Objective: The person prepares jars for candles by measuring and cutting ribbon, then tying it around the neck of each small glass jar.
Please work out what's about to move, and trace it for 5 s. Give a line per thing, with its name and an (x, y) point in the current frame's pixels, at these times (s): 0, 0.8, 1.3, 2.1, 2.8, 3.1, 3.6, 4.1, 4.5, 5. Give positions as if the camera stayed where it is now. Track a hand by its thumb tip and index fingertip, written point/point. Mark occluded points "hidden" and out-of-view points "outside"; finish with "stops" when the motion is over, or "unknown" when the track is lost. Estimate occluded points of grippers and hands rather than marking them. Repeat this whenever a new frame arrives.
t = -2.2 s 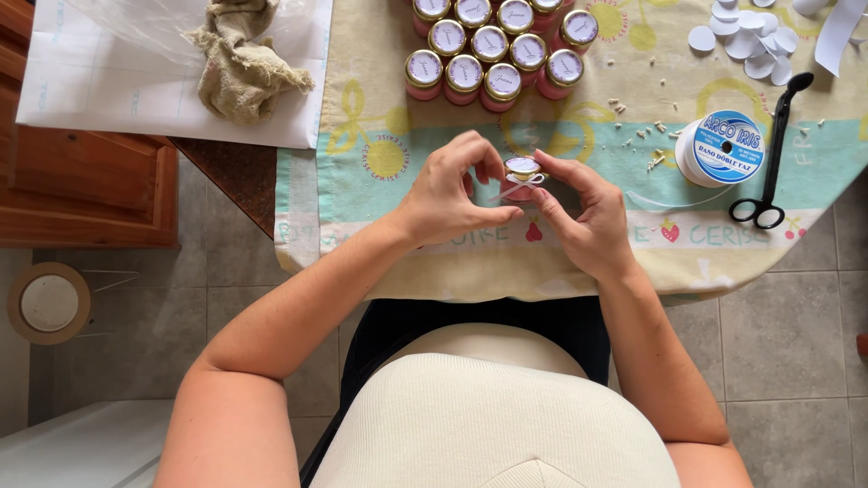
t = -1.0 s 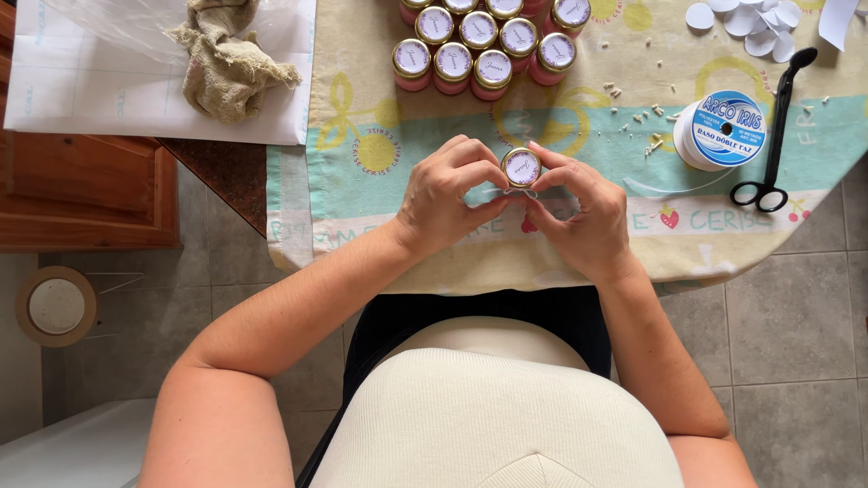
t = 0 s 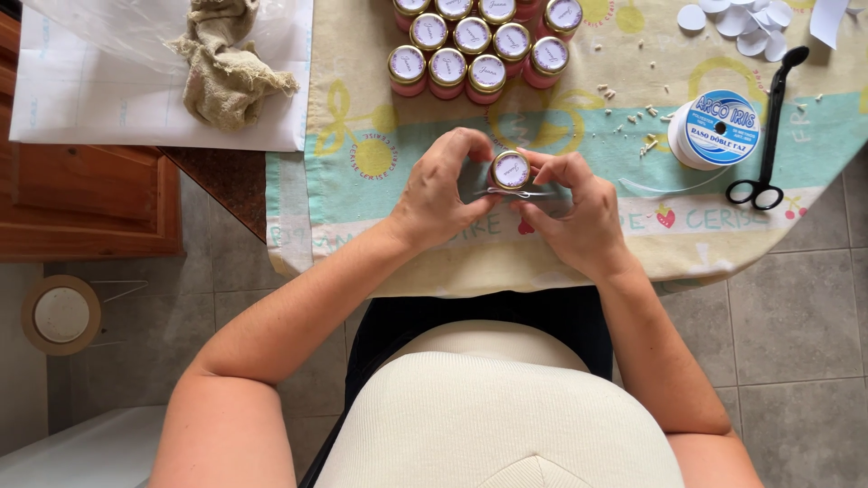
small pink candle jar with gold lid and ribbon bow: (511, 174) (563, 136) (535, 147) (536, 144) (544, 142) (533, 143) (531, 165) (542, 172) (547, 185) (537, 184)
black wick trimmer scissors: (770, 138) (770, 138) (770, 138) (770, 138) (765, 133) (763, 130) (807, 171) (650, 265) (605, 257) (603, 250)
left hand: (498, 194)/(492, 155) (579, 138)/(567, 123) (559, 146)/(552, 127) (555, 142)/(554, 118) (549, 130)/(562, 123) (551, 154)/(554, 131) (546, 199)/(564, 148) (561, 163)/(559, 153) (569, 172)/(564, 169) (556, 173)/(556, 170)
right hand: (521, 202)/(541, 186) (588, 143)/(587, 147) (563, 148)/(569, 154) (546, 159)/(570, 148) (734, 197)/(768, 178) (735, 181)/(762, 163) (781, 230)/(790, 234) (680, 322)/(644, 299) (626, 319)/(612, 291) (628, 307)/(609, 285)

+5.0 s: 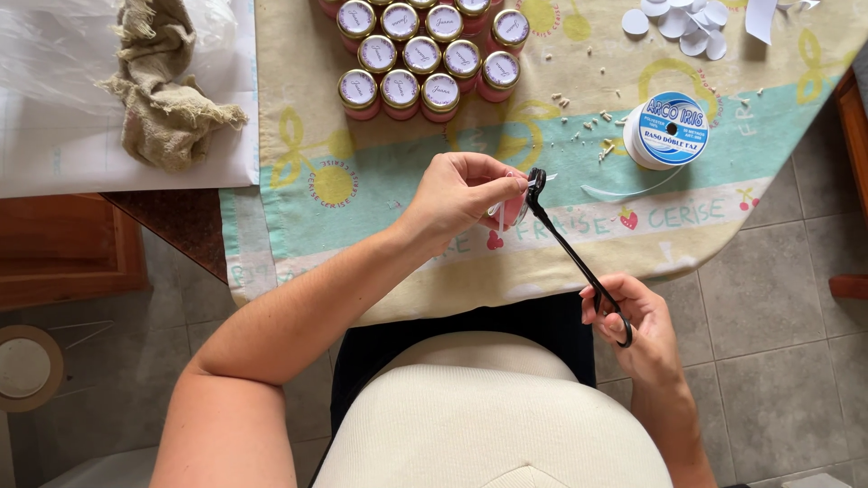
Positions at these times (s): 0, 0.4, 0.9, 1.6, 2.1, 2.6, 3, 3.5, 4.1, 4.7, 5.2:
small pink candle jar with gold lid and ribbon bow: (506, 203) (502, 202) (504, 172) (506, 172) (507, 173) (503, 177) (523, 192) stops
black wick trimmer scissors: (578, 260) (569, 256) (591, 287) (563, 277) (564, 277) (571, 275) (591, 283) stops
left hand: (524, 191)/(523, 187) (521, 188)/(521, 182) (508, 174)/(514, 148) (519, 180)/(520, 145) (520, 183)/(522, 148) (514, 196)/(518, 158) (529, 210)/(524, 163) (524, 206)/(532, 197) (523, 203)/(531, 206) stops
right hand: (607, 317)/(587, 294) (595, 307)/(591, 300) (627, 345)/(611, 309) (596, 333)/(582, 305) (599, 331)/(586, 312) (604, 325)/(591, 311) (628, 336)/(609, 320) (625, 335)/(608, 319) (630, 329)/(609, 315) (640, 330)/(617, 317) (626, 337)/(630, 318)

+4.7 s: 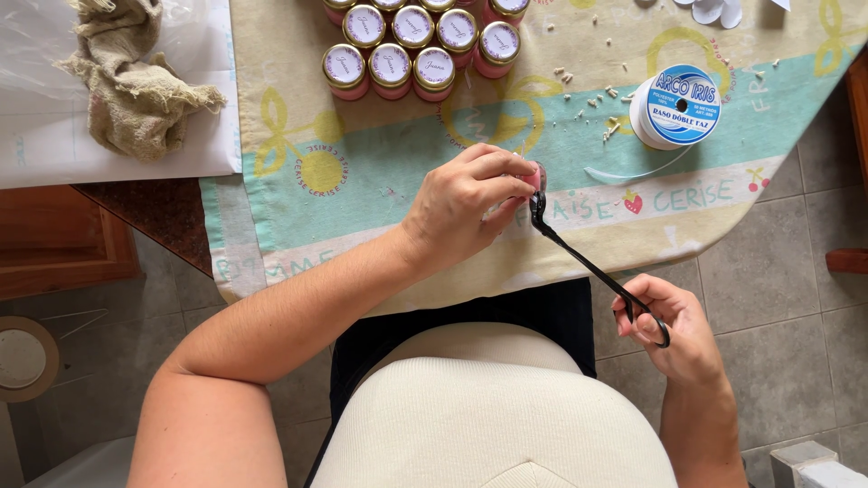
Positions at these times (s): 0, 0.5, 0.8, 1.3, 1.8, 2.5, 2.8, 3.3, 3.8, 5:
small pink candle jar with gold lid and ribbon bow: (526, 182) (527, 180) (526, 175) (524, 170) (523, 170) (548, 161) (541, 139) (268, 80) (277, 83) (277, 83)
small pink candle jar with gold lid: (346, 70) (346, 70) (346, 70) (346, 70) (346, 70) (346, 70) (346, 70) (351, 83) (357, 97) (531, 195)
black wick trimmer scissors: (597, 270) (595, 272) (760, 140) (737, 95) (744, 111) stops
left hand: (525, 190)/(532, 196) (528, 186)/(531, 195) (503, 185)/(543, 142) (513, 194)/(543, 124) (503, 183)/(538, 122) (527, 175)/(554, 163) (521, 186)/(519, 148) (185, 212)/(161, 195) (277, 184)/(265, 166) (418, 194)/(417, 215)
right hand: (643, 319)/(619, 304) (627, 323)/(632, 305) (737, 195)/(756, 205) (704, 151)/(728, 133) (534, 208)/(540, 143) (557, 159)/(557, 123) (542, 149)/(550, 88) (272, 107)/(235, 51) (359, 129)/(332, 79) (741, 160)/(710, 152)

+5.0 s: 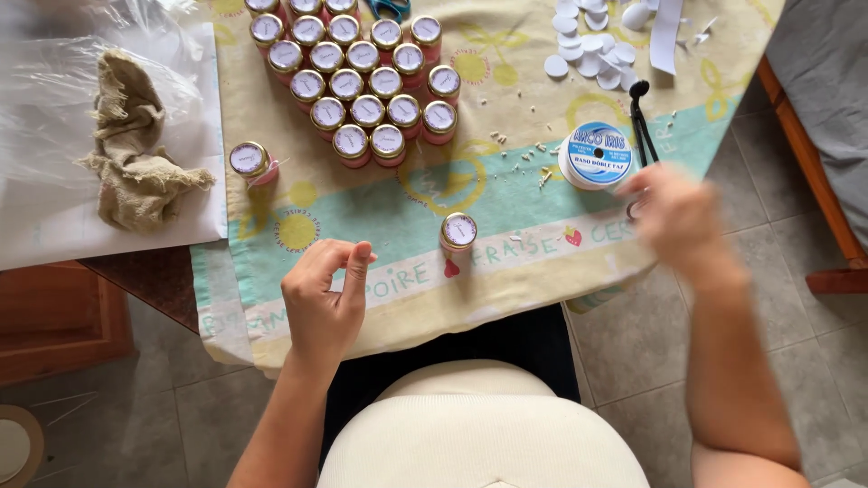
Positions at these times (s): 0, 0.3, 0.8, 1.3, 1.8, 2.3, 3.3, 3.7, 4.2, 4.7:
black wick trimmer scissors: (644, 142) (644, 142) (644, 142) (654, 163) (668, 197) (659, 314) (619, 297) (652, 279) (598, 160) (601, 166)
length of thin white ribbon: hidden hidden (541, 329) (551, 287) (542, 287) (557, 274) (534, 273) (532, 274) (497, 258) (438, 221)
left hand: (366, 246)/(370, 265) (386, 251)/(389, 268) (497, 283)/(486, 287) (575, 233)/(575, 216) (532, 239)/(549, 240) (564, 237)/(586, 230) (562, 261)/(588, 236) (560, 256)/(592, 215) (523, 201)/(517, 140) (360, 194)/(361, 194)
right hand: (651, 199)/(624, 194) (676, 91)/(665, 110) (487, 394)/(465, 381) (650, 212)/(675, 188) (679, 247)/(694, 238) (706, 362)/(667, 337) (671, 336)/(636, 320) (673, 327)/(671, 312) (612, 193)/(618, 176) (534, 228)/(519, 220)

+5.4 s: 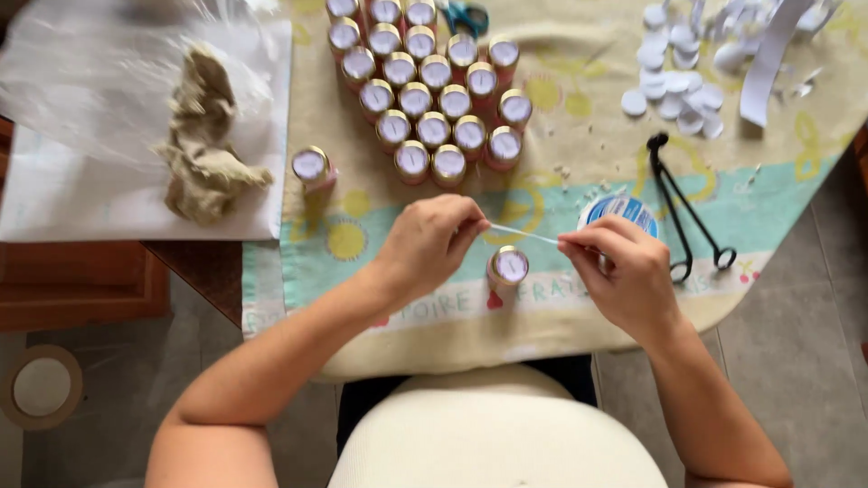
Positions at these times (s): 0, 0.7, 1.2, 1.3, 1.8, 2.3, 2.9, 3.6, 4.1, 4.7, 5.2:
length of thin white ribbon: (522, 235) (492, 295) (512, 327) (513, 325) (500, 308) (507, 307) (510, 293) (498, 305) (503, 279) (503, 263) (513, 274)
left hand: (482, 225)/(477, 226) (495, 302)/(499, 304) (518, 328)/(517, 326) (522, 327)/(522, 327) (515, 334)/(521, 333) (505, 337)/(511, 332) (500, 317)/(514, 312) (485, 306)/(480, 290) (468, 284)/(472, 288) (465, 248)/(470, 259) (477, 233)/(486, 244)
right hand: (569, 239)/(566, 241) (517, 300)/(519, 306) (513, 288)/(517, 295) (515, 285)/(519, 289) (501, 308)/(501, 306) (523, 319)/(514, 320) (517, 307)/(516, 314) (517, 303)/(516, 307) (542, 264)/(544, 270) (538, 271)/(541, 277) (520, 280)/(518, 286)

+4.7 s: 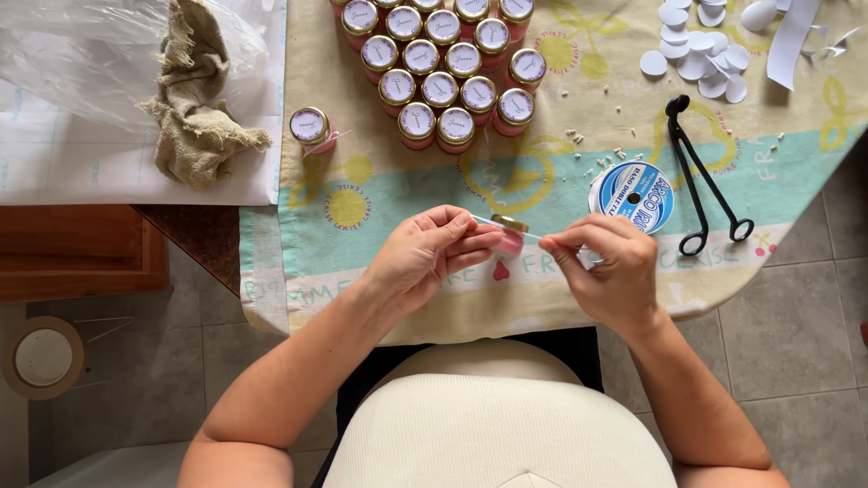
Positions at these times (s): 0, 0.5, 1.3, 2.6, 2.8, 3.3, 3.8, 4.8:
small pink candle jar with gold lid: (506, 236) (504, 224) (506, 247) (498, 221) (497, 221) (496, 219) (480, 225) (478, 225)
length of thin white ribbon: (509, 229) (519, 240) (529, 239) (499, 227) (498, 227) (472, 223) (510, 216) (487, 208)
left hand: (469, 213)/(474, 225) (482, 197)/(491, 209) (529, 255)/(516, 254) (457, 231)/(463, 234) (453, 231)/(456, 237) (445, 219)/(448, 200) (483, 219)/(489, 201) (477, 210)/(474, 211)
right hand: (545, 238)/(549, 244) (527, 247)/(524, 253) (535, 248)/(532, 242) (540, 221)/(545, 226) (539, 219)/(544, 227) (513, 241)/(492, 169) (496, 263)/(500, 229) (485, 217)/(477, 210)

